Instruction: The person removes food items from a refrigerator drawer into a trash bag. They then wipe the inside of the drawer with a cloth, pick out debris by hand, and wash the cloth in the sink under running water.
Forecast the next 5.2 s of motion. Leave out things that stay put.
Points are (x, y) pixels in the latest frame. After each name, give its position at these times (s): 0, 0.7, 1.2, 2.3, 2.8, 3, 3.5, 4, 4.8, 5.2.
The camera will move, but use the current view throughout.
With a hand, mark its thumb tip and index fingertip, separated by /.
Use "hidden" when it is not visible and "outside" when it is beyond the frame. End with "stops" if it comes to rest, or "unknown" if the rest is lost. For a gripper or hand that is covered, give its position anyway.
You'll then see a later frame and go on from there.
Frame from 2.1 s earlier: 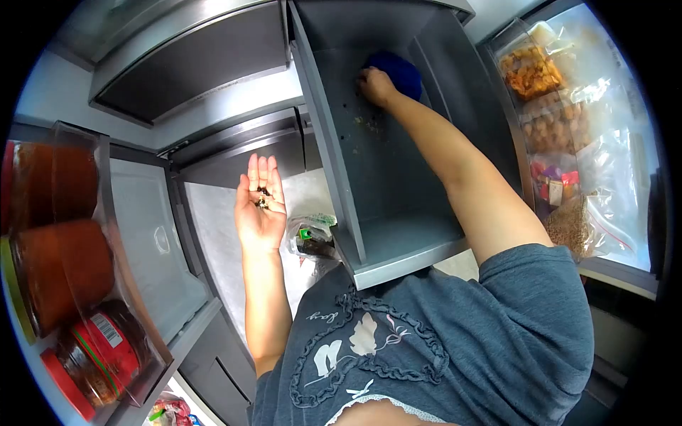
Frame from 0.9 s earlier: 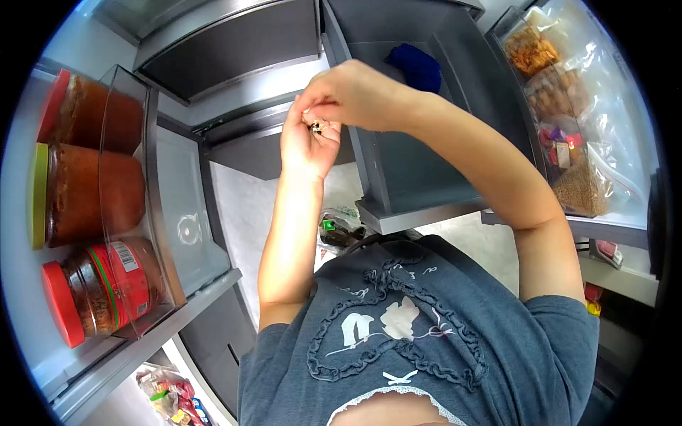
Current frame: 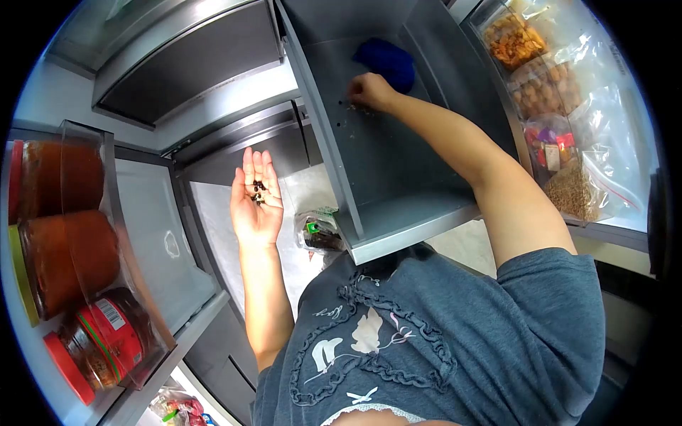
blue cleaning cloth: (388, 62) (388, 62) (388, 62) (388, 62) (388, 62) (388, 62) (388, 62) (388, 62) (376, 34) (357, 94)
handful of dark food crumbs: (258, 193) (264, 211) (268, 224) hidden hidden hidden hidden hidden hidden hidden
right hand: (354, 99)/(351, 93) (343, 122)/(336, 120) (347, 114)/(341, 113) (333, 255)/(332, 252) (322, 231)/(322, 229) (326, 240)/(324, 235) (324, 239)/(323, 230) (379, 345)/(365, 341) (382, 41)/(384, 28) (357, 93)/(352, 79)

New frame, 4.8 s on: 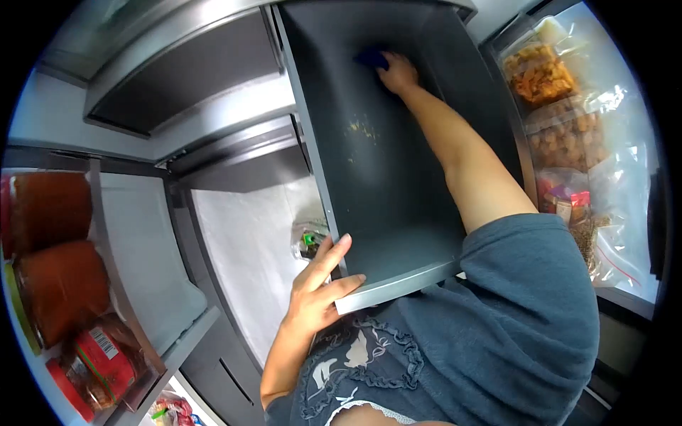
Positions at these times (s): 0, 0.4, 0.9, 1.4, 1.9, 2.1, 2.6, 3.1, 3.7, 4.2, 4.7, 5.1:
blue cleaning cloth: (374, 59) (349, 129) (368, 169) (350, 82) (344, 56) (344, 76) (338, 58) (340, 137) (384, 51) (362, 143) (412, 115) (368, 180)
left hand: (363, 291)/(359, 276) (362, 292)/(357, 278) (343, 292)/(351, 278) (341, 293)/(349, 278) (348, 282)/(352, 275) (349, 284)/(352, 276) (356, 283)/(357, 273) (366, 282)/(359, 267) (348, 283)/(352, 270) (365, 300)/(353, 278) (354, 289)/(356, 277) (365, 300)/(354, 279)
right hand: (380, 68)/(383, 52) (347, 132)/(343, 115) (359, 188)/(339, 164) (333, 84)/(335, 74) (335, 68)/(334, 48) (313, 83)/(307, 65) (320, 62)/(317, 46) (343, 123)/(327, 115) (394, 60)/(378, 45) (381, 139)/(359, 121) (414, 134)/(416, 111) (372, 212)/(367, 166)

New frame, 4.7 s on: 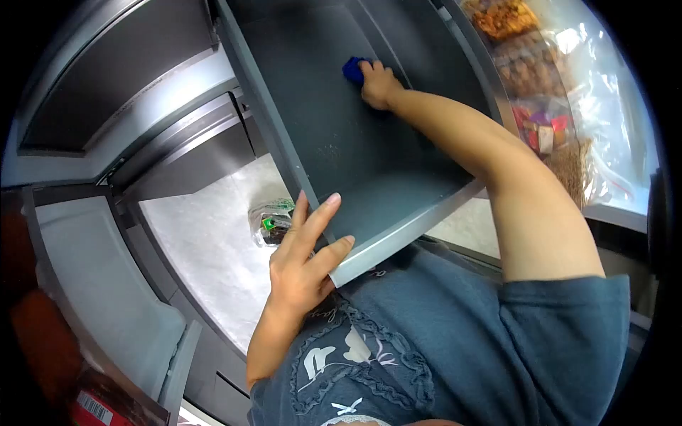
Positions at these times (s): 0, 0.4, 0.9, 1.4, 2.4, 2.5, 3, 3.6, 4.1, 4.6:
blue cleaning cloth: (358, 71) (325, 144) (304, 180) (332, 145) (419, 119) (379, 187) (185, 365) (94, 345) (81, 317) (76, 318)
left hand: (346, 255)/(347, 239) (360, 264)/(346, 242) (348, 262)/(342, 247) (364, 258)/(345, 233) (291, 284)/(278, 283) (277, 313)/(267, 310) (177, 385)/(171, 379) (98, 358)/(96, 354) (64, 334)/(69, 344) (76, 327)/(73, 326)
right hand: (364, 87)/(362, 65) (337, 173)/(322, 126) (318, 190)/(295, 169) (356, 166)/(348, 167) (392, 104)/(392, 106) (369, 183)/(374, 183) (172, 366)/(172, 367) (87, 339)/(89, 346) (74, 309)/(76, 317) (73, 306)/(76, 315)

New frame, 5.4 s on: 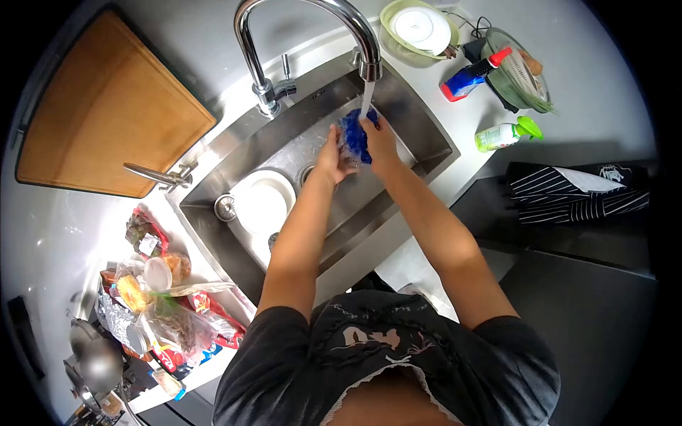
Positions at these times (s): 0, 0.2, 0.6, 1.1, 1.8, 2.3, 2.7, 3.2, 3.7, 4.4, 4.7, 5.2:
left hand: (333, 127)/(348, 135) (346, 113)/(363, 119) (355, 127)/(348, 129) (350, 110)/(338, 113) (340, 114)/(354, 122) (343, 124)/(353, 127) (349, 152)/(340, 127) (345, 126)/(345, 128) (338, 125)/(326, 120) (348, 107)/(346, 105) (348, 92)/(347, 93) (342, 137)/(356, 145)
right hand: (364, 118)/(362, 121) (356, 118)/(362, 119) (360, 123)/(356, 122) (370, 118)/(374, 115) (355, 115)/(354, 111) (341, 125)/(351, 130) (365, 114)/(362, 111) (362, 126)/(356, 117) (362, 126)/(364, 129) (361, 124)/(362, 128) (364, 136)/(363, 134) (365, 114)/(360, 113)

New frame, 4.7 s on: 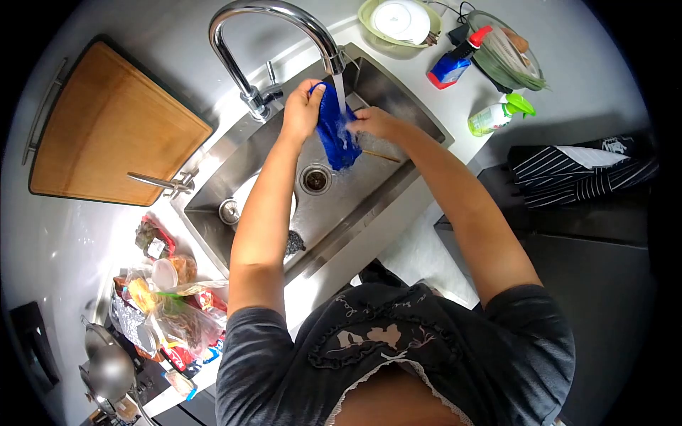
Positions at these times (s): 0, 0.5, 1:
left hand: (322, 87)/(323, 89) (330, 133)/(345, 139) (341, 124)/(348, 126)
right hand: (347, 128)/(347, 127) (341, 106)/(338, 106) (336, 118)/(343, 113)

